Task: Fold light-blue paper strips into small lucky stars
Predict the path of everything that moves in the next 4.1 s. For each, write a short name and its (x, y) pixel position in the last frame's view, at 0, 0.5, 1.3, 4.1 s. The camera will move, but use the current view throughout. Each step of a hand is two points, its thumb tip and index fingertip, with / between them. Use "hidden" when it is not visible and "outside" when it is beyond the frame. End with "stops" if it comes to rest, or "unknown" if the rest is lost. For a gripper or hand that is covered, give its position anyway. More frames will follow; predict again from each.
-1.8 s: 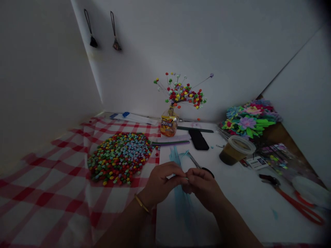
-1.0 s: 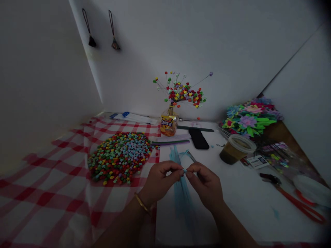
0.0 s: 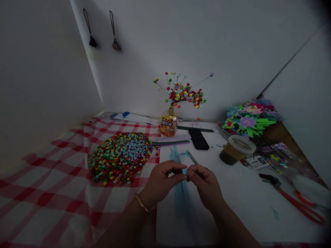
small light-blue folded paper star: (185, 172) (186, 171) (183, 171) (176, 161)
left hand: (187, 177)/(187, 169) (188, 175)/(189, 172) (184, 171)/(184, 168) (176, 160)/(175, 157)
right hand: (188, 170)/(188, 178) (188, 172)/(188, 174) (187, 170)/(185, 175) (186, 180)/(184, 184)

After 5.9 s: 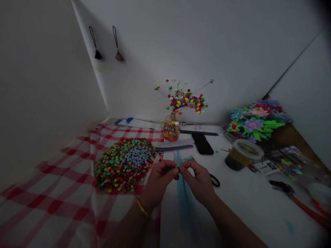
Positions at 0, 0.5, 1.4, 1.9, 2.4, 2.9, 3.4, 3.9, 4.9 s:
left hand: (176, 168)/(176, 168) (177, 170)/(176, 170) (178, 170)/(178, 172) (180, 171)/(179, 169) (181, 177)/(182, 170) (179, 171)/(180, 172) (181, 175)/(181, 169) stops

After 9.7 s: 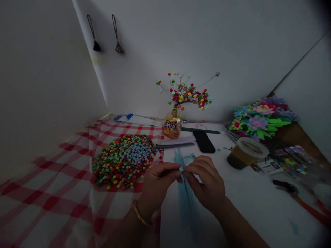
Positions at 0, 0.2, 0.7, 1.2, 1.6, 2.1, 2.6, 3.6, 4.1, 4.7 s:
small light-blue folded paper star: (182, 169) (182, 170) (180, 168) (182, 169) (182, 170) (183, 169) (183, 172) (183, 176) stops
left hand: (181, 173)/(181, 167) (181, 173)/(183, 171) (179, 171)/(179, 166) (180, 171)/(185, 167) (179, 171)/(185, 167) (180, 171)/(181, 169) (183, 174)/(182, 172) (183, 177)/(184, 178) (180, 174)/(182, 174) (181, 175)/(183, 172)
right hand: (186, 172)/(184, 173) (186, 173)/(183, 176) (184, 171)/(182, 171) (187, 170)/(184, 172) (186, 169)/(185, 175) (187, 171)/(185, 171) (186, 174)/(185, 178) (187, 175)/(185, 179) (188, 173)/(186, 174) (187, 175)/(186, 180)

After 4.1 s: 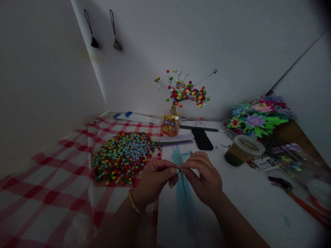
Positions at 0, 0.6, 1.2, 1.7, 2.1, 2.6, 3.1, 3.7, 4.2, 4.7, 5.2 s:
right hand: (183, 169)/(182, 169) (183, 171)/(182, 175) (182, 169)/(179, 170) (183, 167)/(182, 172) (184, 168)/(181, 167) (183, 167)/(182, 170) (183, 171)/(180, 173) (185, 165)/(182, 167) (185, 166)/(183, 170) (185, 168)/(182, 167) (184, 168)/(182, 170)

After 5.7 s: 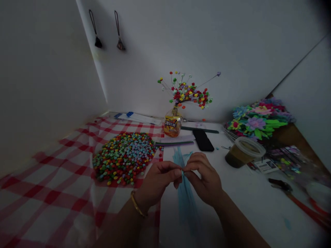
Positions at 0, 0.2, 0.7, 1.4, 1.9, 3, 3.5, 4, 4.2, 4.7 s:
small light-blue folded paper star: (183, 172) (183, 173) (181, 169) (182, 168) (180, 171) (182, 172) (182, 171) (179, 166) (181, 171) (180, 167)
left hand: (181, 170)/(183, 173) (182, 171)/(182, 175) (181, 168)/(183, 170) (181, 167)/(181, 169) (181, 170)/(181, 169) (183, 176)/(182, 171) (182, 173)/(181, 172) (181, 168)/(181, 168) (182, 173)/(182, 172) (180, 168)/(180, 164)
right hand: (187, 170)/(183, 171) (187, 173)/(184, 174) (187, 168)/(185, 168) (185, 166)/(183, 168) (183, 171)/(180, 169) (187, 171)/(184, 172) (187, 169)/(185, 173) (184, 167)/(183, 169) (186, 168)/(185, 170) (187, 163)/(186, 160)

